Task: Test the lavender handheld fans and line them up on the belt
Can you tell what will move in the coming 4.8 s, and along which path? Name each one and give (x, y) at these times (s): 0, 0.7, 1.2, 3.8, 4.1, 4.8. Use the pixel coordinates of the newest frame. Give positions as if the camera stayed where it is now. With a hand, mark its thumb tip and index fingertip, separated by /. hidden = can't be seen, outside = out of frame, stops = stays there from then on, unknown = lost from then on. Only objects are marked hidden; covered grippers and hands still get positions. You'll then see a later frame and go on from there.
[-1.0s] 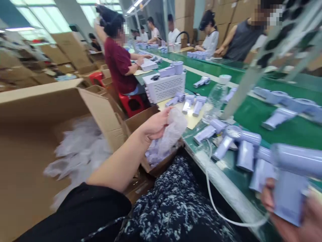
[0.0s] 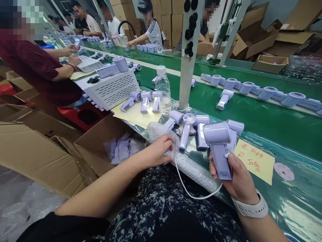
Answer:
lavender handheld fan: (219, 146) (183, 154) (188, 163) hidden hidden hidden
clear plastic bag: (162, 136) (158, 147) (166, 133) hidden hidden hidden
lavender handheld fan: (224, 99) (224, 99) (224, 99) (212, 88) (220, 93) (214, 155)
lavender handheld fan: hidden hidden hidden (202, 88) (210, 85) (224, 147)
white charging cable: (191, 196) (191, 196) (191, 196) (191, 196) (191, 196) (191, 187)
left hand: (173, 158)/(174, 152) (169, 147)/(168, 151) (180, 167)/(179, 167) unknown
right hand: (228, 153)/(213, 155) (188, 163)/(184, 156) (188, 164)/(184, 167) (199, 97)/(204, 95) (213, 87)/(216, 87) (240, 165)/(230, 172)

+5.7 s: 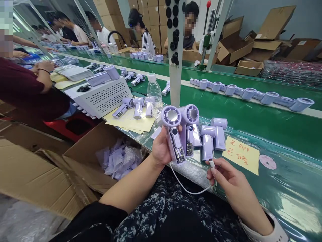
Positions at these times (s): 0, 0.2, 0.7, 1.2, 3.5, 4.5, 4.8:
lavender handheld fan: (174, 131) (173, 133) (182, 134) (175, 135) (198, 165) (201, 159) (249, 157)
lavender handheld fan: (190, 128) (189, 127) (194, 127) (192, 127) (217, 161) (220, 153) (197, 144)
white charging cable: (190, 192) (193, 190) (190, 194) (191, 194) hidden (211, 185) (211, 185)
left hand: (165, 124)/(180, 129) (155, 125)/(180, 133) (167, 133)/(190, 140) (161, 133)/(185, 142) (179, 152)/(201, 167) (199, 158)/(210, 159) (203, 150)/(203, 147)
right hand: (211, 167)/(206, 167) (203, 169)/(201, 173) (192, 164)/(188, 178) (199, 160)/(199, 180) (224, 162)/(228, 174) (244, 153)/(259, 136) (221, 174)/(223, 155)

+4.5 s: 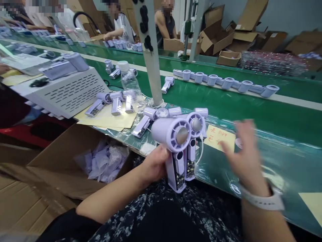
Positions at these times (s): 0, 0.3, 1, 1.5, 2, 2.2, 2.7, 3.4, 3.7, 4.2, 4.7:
lavender handheld fan: (175, 149) (222, 142) (208, 149) (210, 150) (211, 154) (208, 148) (210, 149) (223, 156) (236, 166) (217, 155) (222, 154)
lavender handheld fan: (193, 141) (174, 135) (178, 138) (177, 141) (177, 142) (177, 137) (178, 138) (188, 149) (199, 153) (184, 143) (193, 145)
left hand: (170, 149)/(185, 148) (178, 141)/(181, 137) (185, 155)/(182, 144) (184, 158)/(185, 144) (184, 156)/(185, 144) (186, 147)/(184, 140) (186, 150)/(185, 138) (186, 156)/(181, 143) (198, 175)/(186, 142) (196, 154)/(199, 147) (191, 144)/(201, 144)
right hand: (219, 139)/(233, 122) (198, 161)/(201, 143) (203, 161)/(198, 150) (203, 163)/(198, 153) (206, 160)/(199, 157) (205, 153)/(199, 153) (205, 155)/(199, 154) (238, 150)/(207, 150) (252, 164)/(220, 150) (223, 146)/(209, 146) (229, 147)/(217, 146)

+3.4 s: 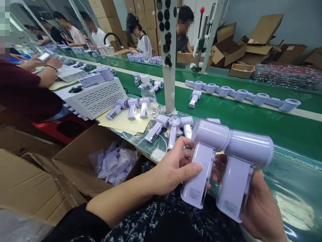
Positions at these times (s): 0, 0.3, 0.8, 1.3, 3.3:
lavender handheld fan: (241, 171) (256, 183) (233, 169) (238, 170) (296, 206)
lavender handheld fan: (204, 160) (218, 165) (199, 153) (208, 156) (199, 157)
left hand: (204, 167)/(195, 153) (220, 187)/(203, 152) (213, 166)/(213, 159) (206, 155)/(216, 156) (215, 191)/(204, 131)
right hand: (257, 167)/(223, 163) (275, 183)/(237, 164) (240, 161)/(225, 159) (246, 162)/(233, 160) (255, 205)/(273, 171)

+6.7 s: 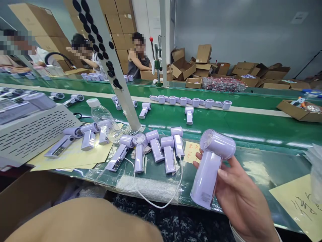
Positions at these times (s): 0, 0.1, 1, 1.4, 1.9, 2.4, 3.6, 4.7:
lavender handheld fan: (210, 165) (210, 166) (195, 183) (193, 181) (189, 175) (170, 178) (148, 165) (107, 164)
lavender handheld fan: (189, 115) (189, 115) (189, 115) (189, 115) (189, 115) (189, 115) (204, 116) (199, 141)
right hand: (219, 165)/(216, 141) (218, 167)/(220, 141) (202, 184)/(203, 148) (199, 183)/(202, 146) (188, 181)/(204, 148) (199, 173)/(196, 161) (201, 126)/(203, 124) (197, 156)/(201, 156)

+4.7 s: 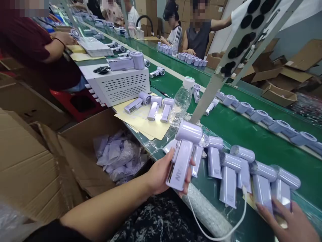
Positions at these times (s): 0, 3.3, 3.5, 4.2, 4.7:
lavender handheld fan: (183, 155) hidden (228, 193) (222, 193) (194, 188)
lavender handheld fan: (283, 190) (297, 217) stops
clear plastic bag: hidden (105, 170) (128, 158) (157, 142) (162, 182)
left hand: (174, 146)/(193, 166) (113, 142)/(104, 138) unknown

